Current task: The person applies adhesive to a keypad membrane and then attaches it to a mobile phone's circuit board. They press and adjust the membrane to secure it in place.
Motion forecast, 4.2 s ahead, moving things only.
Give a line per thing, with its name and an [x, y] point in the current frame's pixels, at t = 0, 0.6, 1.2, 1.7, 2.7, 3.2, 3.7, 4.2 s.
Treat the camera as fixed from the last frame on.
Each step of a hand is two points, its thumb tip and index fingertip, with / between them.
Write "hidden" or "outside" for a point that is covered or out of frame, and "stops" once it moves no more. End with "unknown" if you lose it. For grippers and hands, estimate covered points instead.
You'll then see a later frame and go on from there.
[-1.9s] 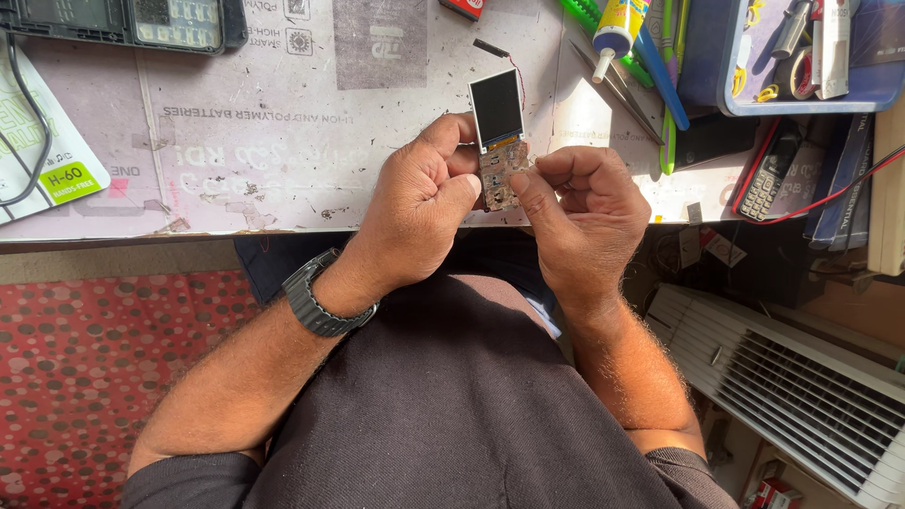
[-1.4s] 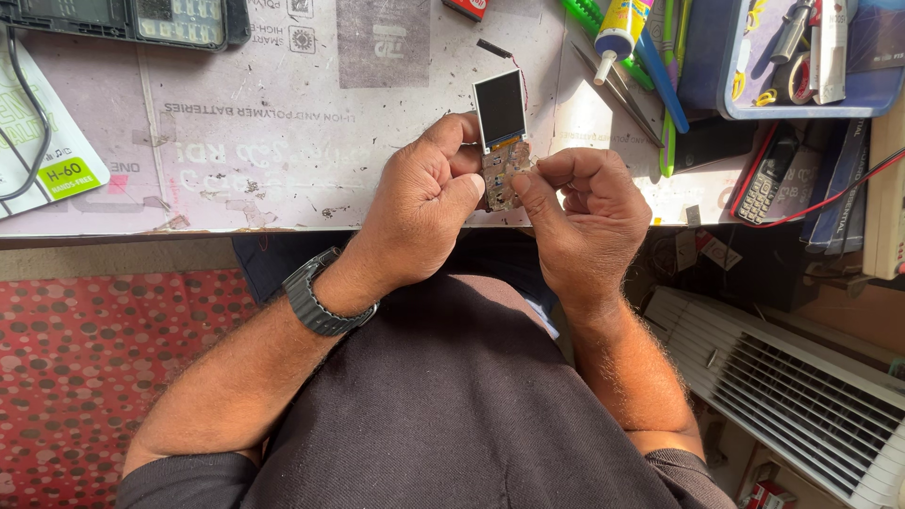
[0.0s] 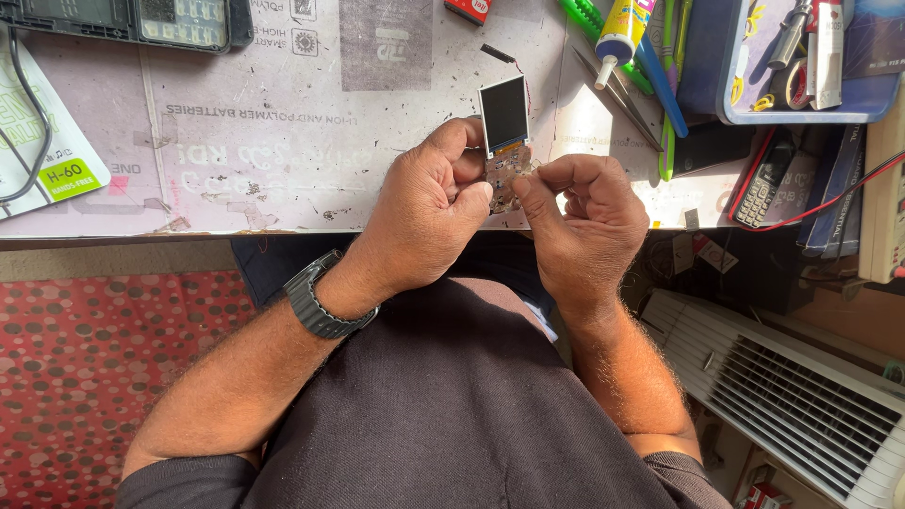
left hand: [486, 188]/[506, 135] [487, 181]/[505, 146] [489, 175]/[503, 146] [485, 174]/[498, 144] [485, 174]/[501, 144] [487, 170]/[502, 140] [483, 168]/[506, 144] [481, 176]/[503, 144]
right hand: [522, 180]/[545, 172] [521, 180]/[544, 172] [517, 179]/[542, 172] [512, 187]/[542, 160] [512, 186]/[543, 168] [509, 186]/[541, 177] [500, 188]/[527, 191] [499, 185]/[536, 181]

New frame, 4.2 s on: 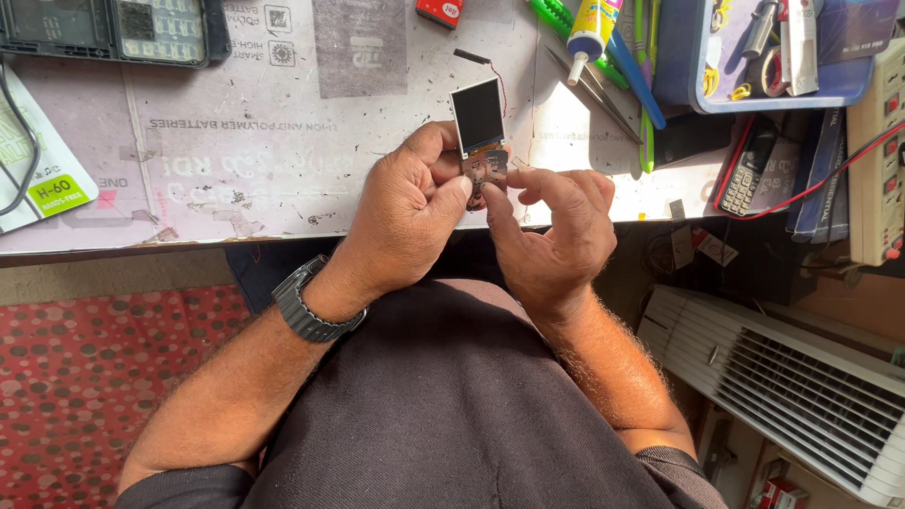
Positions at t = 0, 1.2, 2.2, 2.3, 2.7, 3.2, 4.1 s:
phone circuit board with screen and keypad membrane: [482, 146] [474, 151] [466, 151] [465, 150] [487, 137] [504, 146] [499, 152]
left hand: [465, 177]/[486, 144] [461, 174]/[481, 144] [453, 173]/[466, 155] [453, 167]/[461, 165] [466, 170]/[481, 154] [470, 159]/[495, 160] [474, 166]/[486, 177]
right hand: [484, 185]/[518, 178] [486, 188]/[526, 159] [490, 158]/[481, 153] [488, 160]/[481, 154] [506, 155]/[499, 145] [518, 160]/[518, 149] [512, 167]/[515, 157]

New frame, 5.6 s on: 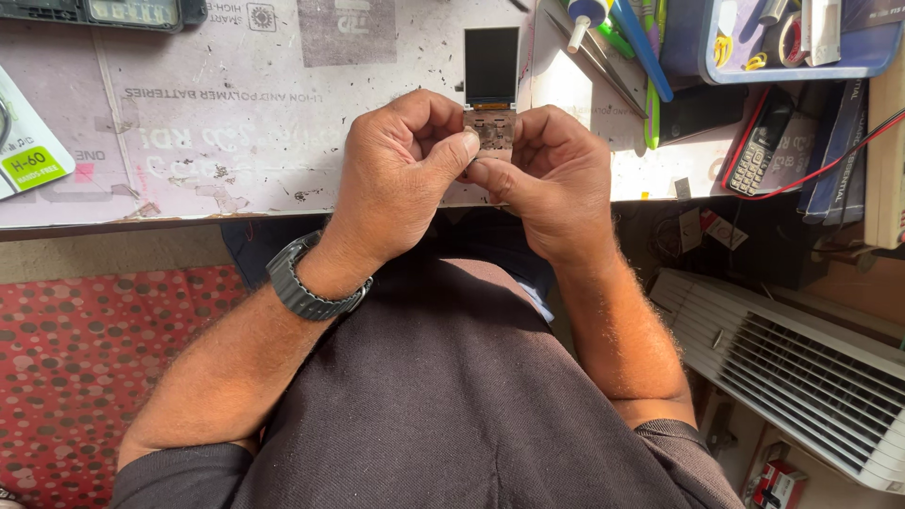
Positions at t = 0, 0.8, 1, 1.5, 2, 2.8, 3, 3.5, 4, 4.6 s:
phone circuit board with screen and keypad membrane: [491, 106] [485, 109] [475, 108] [467, 113] [467, 117] [477, 116] [472, 119] stops
left hand: [473, 132]/[475, 135] [469, 137]/[471, 140] [463, 135]/[465, 141] [462, 136]/[462, 147] [463, 138]/[462, 152] [465, 139]/[466, 159] [462, 139]/[459, 161] [462, 136]/[460, 156] [460, 138]/[459, 154] [454, 134]/[455, 154]
right hand: [481, 163]/[495, 141] [492, 145]/[491, 142] [485, 139]/[480, 141] [488, 127]/[479, 135] [485, 132]/[485, 140] [499, 120]/[492, 131] [482, 135]/[486, 140] [489, 127]/[485, 135] stops

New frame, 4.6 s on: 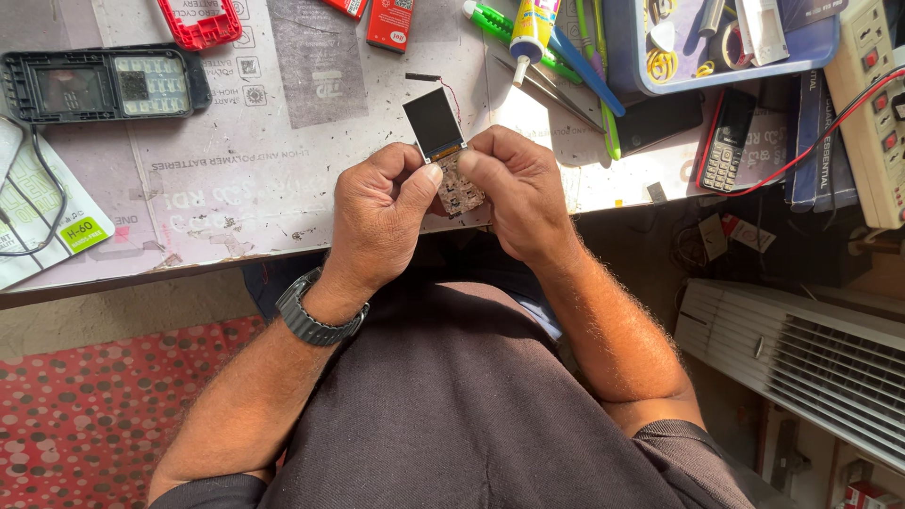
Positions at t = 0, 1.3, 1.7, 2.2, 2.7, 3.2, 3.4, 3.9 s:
phone circuit board with screen and keypad membrane: [445, 151] [437, 131] [438, 132] [443, 133] [439, 132] [441, 145] [442, 143] [437, 134]
left hand: [435, 169]/[439, 186] [437, 174]/[440, 159] [441, 177]/[443, 152] [442, 179]/[447, 153] [440, 178]/[445, 155] [428, 162]/[438, 167] [425, 159]/[437, 162] [444, 155]/[422, 137]
right hand: [464, 160]/[459, 166] [470, 157]/[458, 156] [451, 186]/[449, 151] [458, 161]/[454, 158] [464, 135]/[453, 157] [462, 164]/[455, 170] [455, 191]/[453, 165] [448, 178]/[450, 156]

